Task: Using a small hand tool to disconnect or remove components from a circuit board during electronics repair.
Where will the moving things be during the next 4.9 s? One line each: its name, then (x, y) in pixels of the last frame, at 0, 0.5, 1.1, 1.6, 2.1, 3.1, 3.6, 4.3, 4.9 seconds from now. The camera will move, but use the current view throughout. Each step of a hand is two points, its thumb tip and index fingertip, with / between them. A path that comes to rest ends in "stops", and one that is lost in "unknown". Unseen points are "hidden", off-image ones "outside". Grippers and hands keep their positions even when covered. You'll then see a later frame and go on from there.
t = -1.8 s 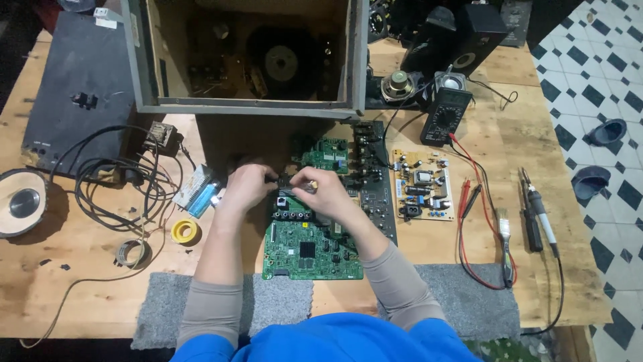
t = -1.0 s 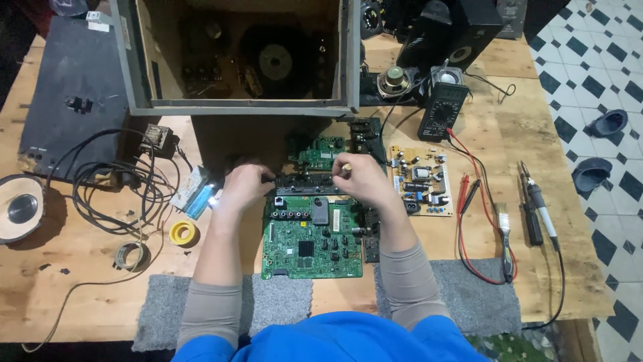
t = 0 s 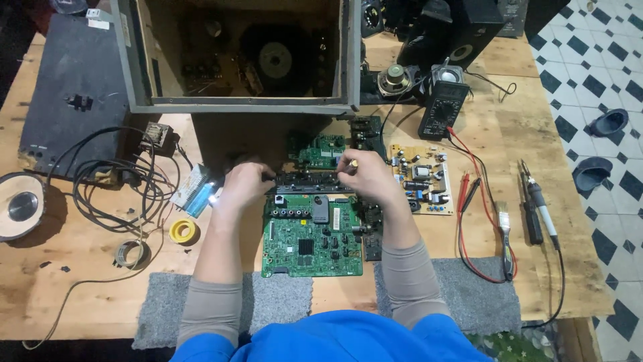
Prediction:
small screwdriver with gold cap: (352, 167) (345, 169) (344, 170) (343, 174) (347, 167) (349, 164) (366, 157) (349, 162) (354, 159)
left hand: (271, 185)/(272, 179) (272, 186)/(272, 180) (272, 185)/(273, 179) (272, 186)/(273, 179) (271, 186)/(271, 179) (272, 185)/(272, 178) (272, 186)/(272, 179) (281, 188)/(282, 168) (290, 196)/(295, 182)
right hand: (341, 175)/(339, 171) (334, 177)/(332, 173) (333, 176)/(331, 174) (332, 178)/(330, 176) (335, 174)/(333, 169) (339, 175)/(337, 171) (350, 167)/(348, 157) (342, 171)/(340, 166) (342, 167)/(342, 162)

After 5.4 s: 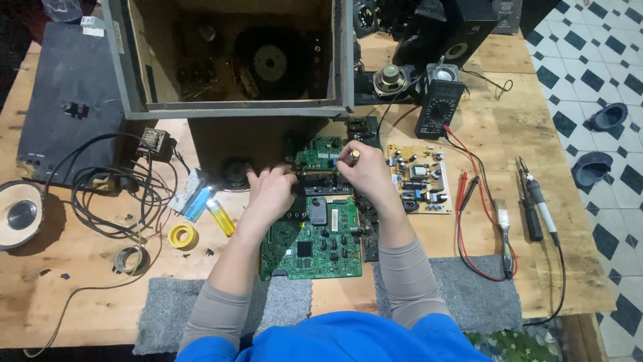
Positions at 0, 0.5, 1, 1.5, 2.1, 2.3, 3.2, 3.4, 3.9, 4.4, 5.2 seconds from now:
small screwdriver with gold cap: (353, 158) (355, 157) (347, 164) (341, 170) (341, 170) (344, 171) (346, 169) (355, 163) (348, 165) (346, 168) (357, 163)
right hand: (340, 165)/(341, 160) (342, 162)/(343, 158) (337, 172)/(335, 169) (332, 175)/(333, 175) (332, 175)/(334, 173) (334, 175)/(335, 174) (334, 176)/(338, 174) (339, 174)/(340, 171) (336, 175)/(338, 173) (334, 178)/(338, 177) (344, 171)/(345, 170)

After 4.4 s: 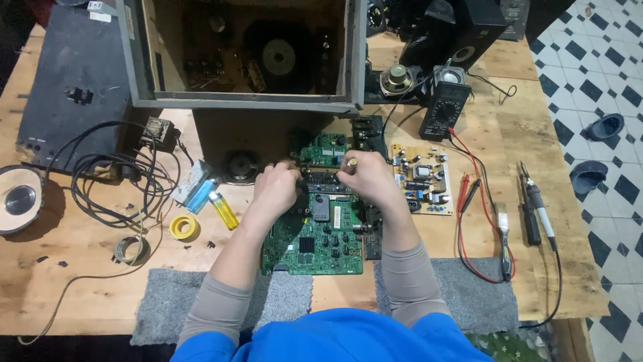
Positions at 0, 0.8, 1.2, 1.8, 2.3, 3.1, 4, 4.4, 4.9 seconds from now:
small screwdriver with gold cap: (351, 166) (362, 161) (361, 161) (356, 168) (359, 166) (344, 169) (336, 175) (335, 177) (355, 169)
right hand: (339, 176)/(342, 174) (349, 169)/(350, 167) (346, 171)/(348, 169) (342, 179)/(348, 179) (345, 174)/(348, 175) (330, 177)/(334, 177) (328, 184)/(324, 178) (329, 185)/(326, 180) (340, 178)/(338, 171)

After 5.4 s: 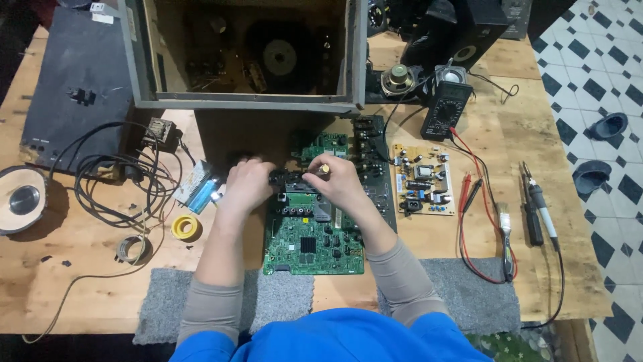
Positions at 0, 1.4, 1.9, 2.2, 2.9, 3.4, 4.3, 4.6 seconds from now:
small screwdriver with gold cap: (321, 172) (317, 180) (309, 184) (304, 188) (313, 184) (320, 183) (301, 190) (322, 171)
left hand: (269, 191)/(274, 172) (274, 185)/(273, 177) (274, 186)/(273, 180) (274, 185)/(273, 181) (275, 186)/(275, 182) (275, 186)/(276, 182) (274, 184)/(274, 180) (280, 183)/(281, 176)
right hand: (305, 177)/(308, 170) (298, 180)/(303, 179) (291, 188)/(295, 181) (287, 191)/(288, 184) (294, 187)/(296, 184) (303, 186)/(303, 183) (293, 193)/(291, 189) (310, 177)/(308, 171)

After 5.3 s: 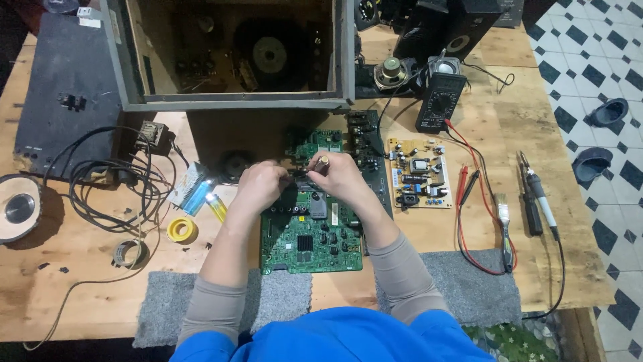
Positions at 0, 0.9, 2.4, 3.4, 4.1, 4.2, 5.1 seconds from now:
small screwdriver with gold cap: (321, 165) (321, 166) (318, 167) (394, 173) (372, 196) (367, 197) (359, 209)
left hand: (282, 184)/(285, 184) (283, 185)/(288, 181) (274, 185)/(278, 173) (320, 224)/(319, 205) (310, 224)/(314, 195) (309, 224)/(313, 193) (314, 219)/(313, 192)
right hand: (310, 173)/(308, 168) (309, 174)/(307, 169) (302, 169)/(304, 166) (372, 174)/(378, 171) (349, 194)/(354, 192) (345, 195)/(349, 193) (338, 203)/(345, 210)

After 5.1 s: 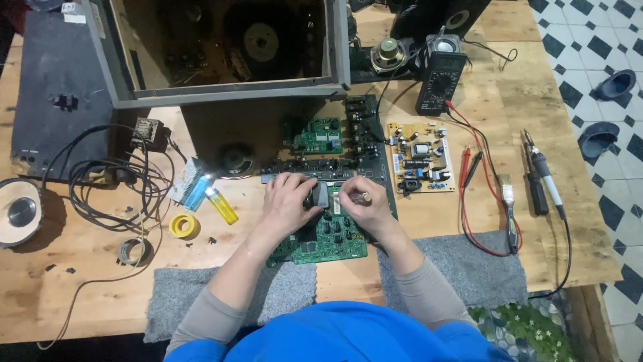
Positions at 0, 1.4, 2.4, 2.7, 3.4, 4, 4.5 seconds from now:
small screwdriver with gold cap: (360, 198) (369, 189) (375, 194) (373, 195) (379, 190) (376, 191) (380, 188)
right hand: (338, 193)/(346, 200) (348, 189)/(352, 194) (361, 198)/(359, 193) (357, 198)/(355, 195) (360, 194)/(363, 196) (354, 189)/(357, 191) (356, 185)/(359, 185)

